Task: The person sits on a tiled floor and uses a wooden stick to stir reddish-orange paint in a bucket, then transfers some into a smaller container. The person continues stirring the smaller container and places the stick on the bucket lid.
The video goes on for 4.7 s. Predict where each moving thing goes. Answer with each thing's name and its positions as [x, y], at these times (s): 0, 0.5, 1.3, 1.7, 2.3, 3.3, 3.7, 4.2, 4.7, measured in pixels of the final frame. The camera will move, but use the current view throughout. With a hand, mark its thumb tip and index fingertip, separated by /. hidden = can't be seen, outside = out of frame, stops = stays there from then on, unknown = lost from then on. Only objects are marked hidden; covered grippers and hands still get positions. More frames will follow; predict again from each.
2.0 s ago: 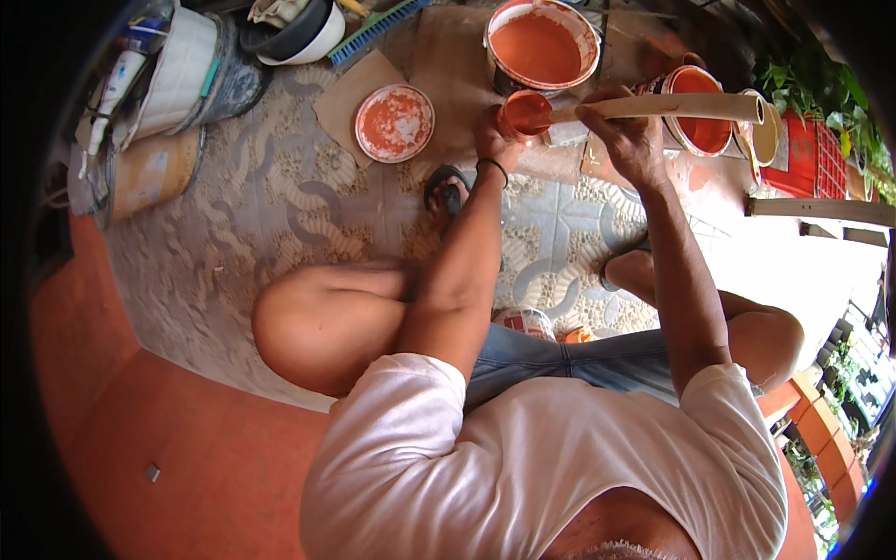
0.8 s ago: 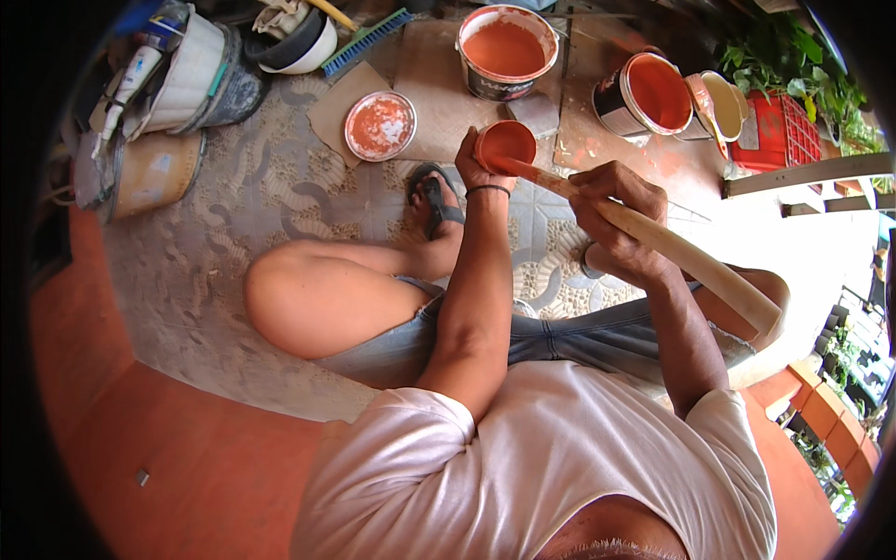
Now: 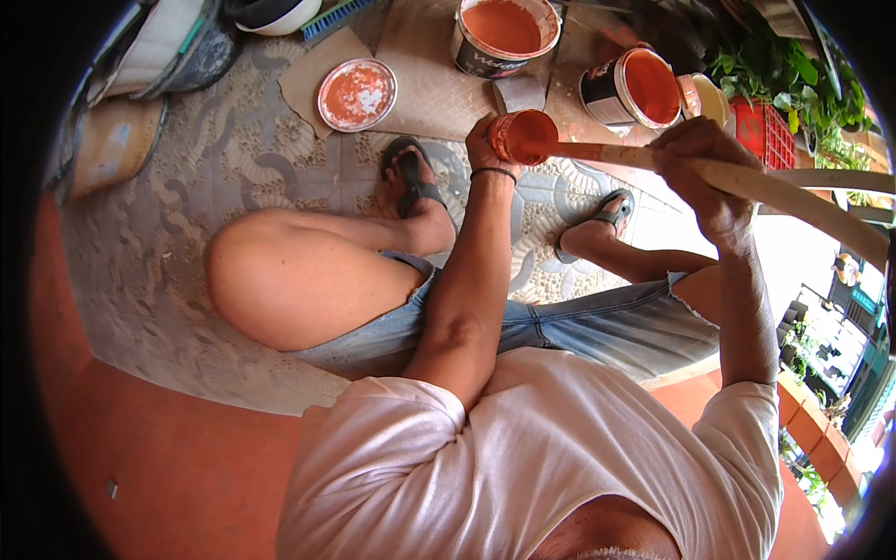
long wooden stirring stick: [697, 168] [689, 162] [709, 174] [698, 167] [690, 184] [705, 104] [702, 93] [702, 124] [721, 144]
left hand: [489, 113]/[502, 109] [490, 111]/[505, 108] [494, 113]/[515, 107] [496, 109]/[510, 106] [494, 111]/[508, 105] [503, 108]/[521, 105] [500, 105]/[519, 102] stops
right hand: [648, 171]/[654, 154] [639, 152]/[642, 145] [677, 185]/[688, 176] [658, 160]/[670, 148] [646, 173]/[663, 163] [706, 107]/[708, 89] [711, 94]/[709, 80] [722, 143]/[727, 125] [734, 181]/[745, 169]

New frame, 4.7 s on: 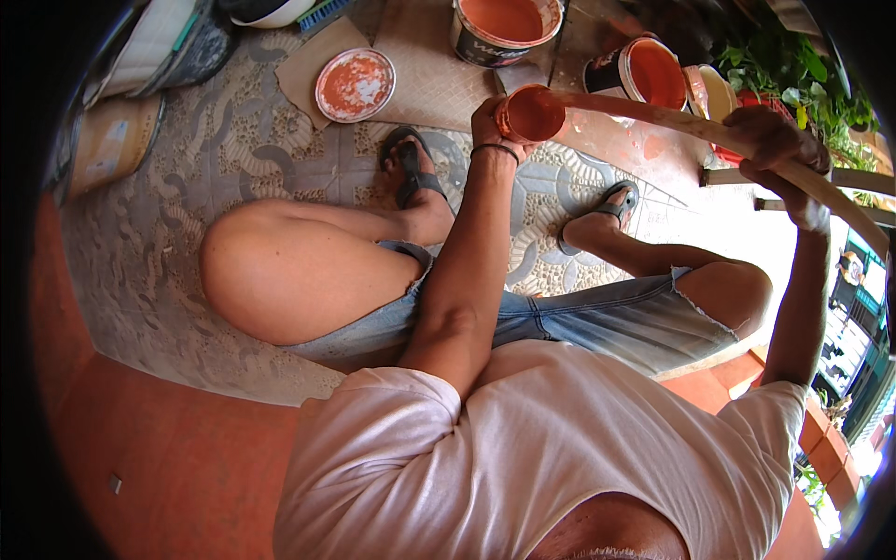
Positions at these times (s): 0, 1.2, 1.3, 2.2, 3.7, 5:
long wooden stirring stick: [728, 137] [709, 173] [707, 179] [721, 159] [684, 134] [678, 133]
right hand: [741, 175]/[752, 164] [727, 210]/[730, 210] [719, 215]/[725, 215] [745, 168]/[754, 163] [608, 135]/[612, 125] [613, 131]/[620, 119]

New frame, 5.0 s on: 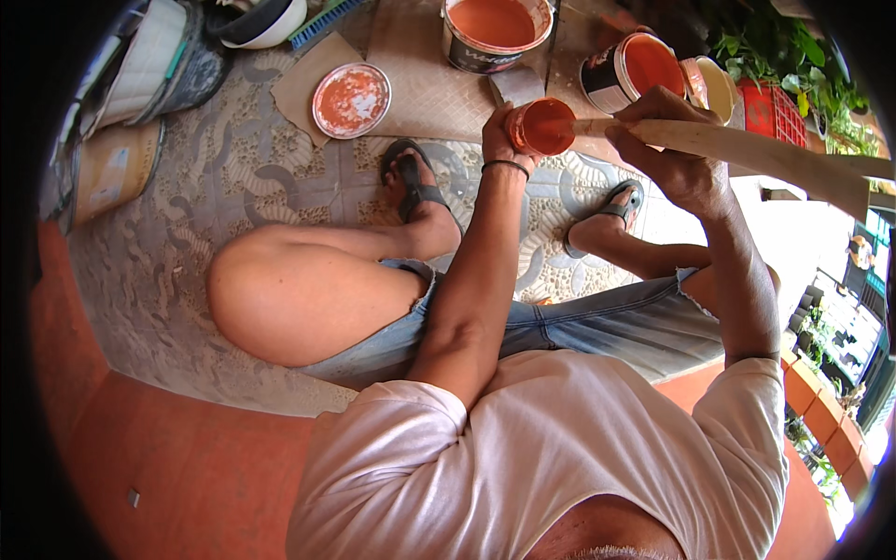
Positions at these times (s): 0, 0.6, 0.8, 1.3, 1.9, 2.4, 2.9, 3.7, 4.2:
long wooden stirring stick: [679, 136] [680, 156] [677, 156] [675, 156] [673, 148] [665, 170] [659, 166] [656, 163] [661, 174]
small orange paint cup: [542, 127] [541, 130] [534, 126] [526, 126] [523, 127] [522, 127] [521, 126] [517, 123] [513, 120]
left hand: [502, 101]/[526, 97] [499, 101]/[516, 97] [491, 100]/[502, 98] [479, 103]/[490, 99] [476, 103]/[489, 101] [478, 105]/[487, 102] [475, 105]/[483, 104] [470, 106]/[480, 103] [466, 104]/[479, 97]
right hand: [612, 137]/[619, 124] [609, 147]/[616, 139] [607, 146]/[619, 143] [608, 156]/[606, 142] [605, 150]/[603, 140] [604, 151]/[608, 146] [600, 154]/[606, 145] [600, 154]/[609, 145] [623, 168]/[636, 154]

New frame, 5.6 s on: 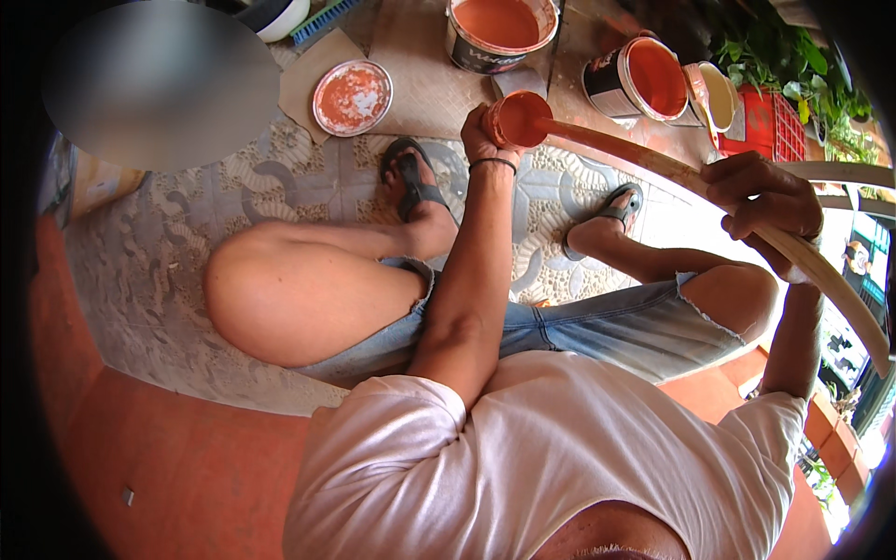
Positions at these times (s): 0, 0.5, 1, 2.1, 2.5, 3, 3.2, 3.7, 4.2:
long wooden stirring stick: [721, 195] [712, 185] [715, 181] [716, 179] [716, 174] [725, 191] [710, 199] [710, 223] [726, 196]
right hand: [720, 229]/[737, 228] [696, 189]/[708, 175] [694, 177]/[709, 172] [710, 178]/[724, 166] [709, 175]/[721, 168] [722, 203]/[742, 204] [701, 206]/[714, 208] [700, 243]/[717, 247] [719, 214]/[740, 216]

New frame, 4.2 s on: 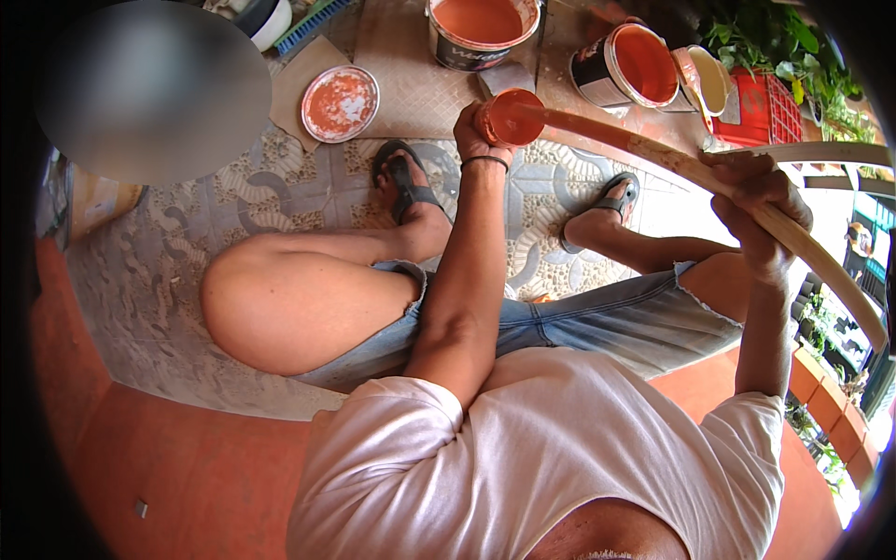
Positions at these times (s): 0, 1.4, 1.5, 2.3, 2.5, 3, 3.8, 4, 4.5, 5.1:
long wooden stirring stick: [720, 183] [722, 168] [720, 165] [717, 139] [749, 127] [710, 114] [697, 121] stops
small orange paint cup: [511, 119] [514, 118] [511, 118] [514, 98] [512, 95] [524, 85] [461, 92] [486, 83] [483, 56] [455, 87]
left hand: [472, 101]/[486, 95] [476, 101]/[490, 93] [473, 101]/[488, 93] [463, 92]/[482, 82] [454, 89]/[475, 81] [427, 87]/[451, 78] [409, 97]/[429, 84] [411, 91]/[432, 81] [390, 71]/[408, 63] [398, 98]/[419, 81]
right hand: [714, 202]/[735, 203] [733, 177]/[749, 174] [732, 177]/[747, 172] [753, 162]/[744, 158] [764, 143]/[755, 139] [690, 91]/[696, 96] [692, 109]/[687, 109] [693, 110]/[687, 109] [691, 107]/[684, 107] [706, 117]/[681, 131]

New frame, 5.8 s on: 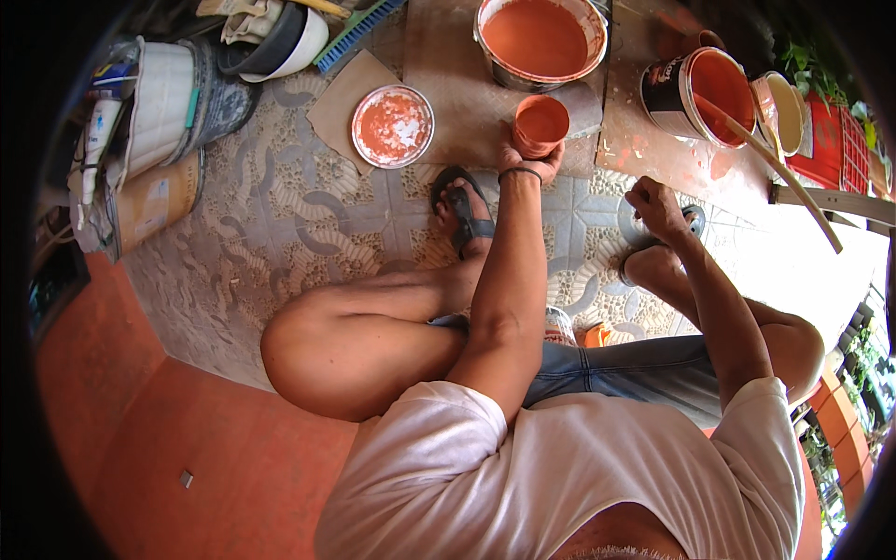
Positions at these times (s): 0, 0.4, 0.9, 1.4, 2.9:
small orange paint cup: [540, 125] [539, 147] stops
round white paint-stained bucket lid: [392, 126] [392, 126] [392, 126] [414, 121] [555, 28]
left hand: [496, 119]/[528, 119] [504, 155]/[529, 148] [346, 143]/[367, 154] [369, 124]/[373, 126] [511, 75]/[514, 67]
right hand: [626, 195]/[632, 198] [626, 197]/[635, 199] [563, 242]/[570, 238] [461, 182]/[469, 183] [603, 310]/[606, 293]

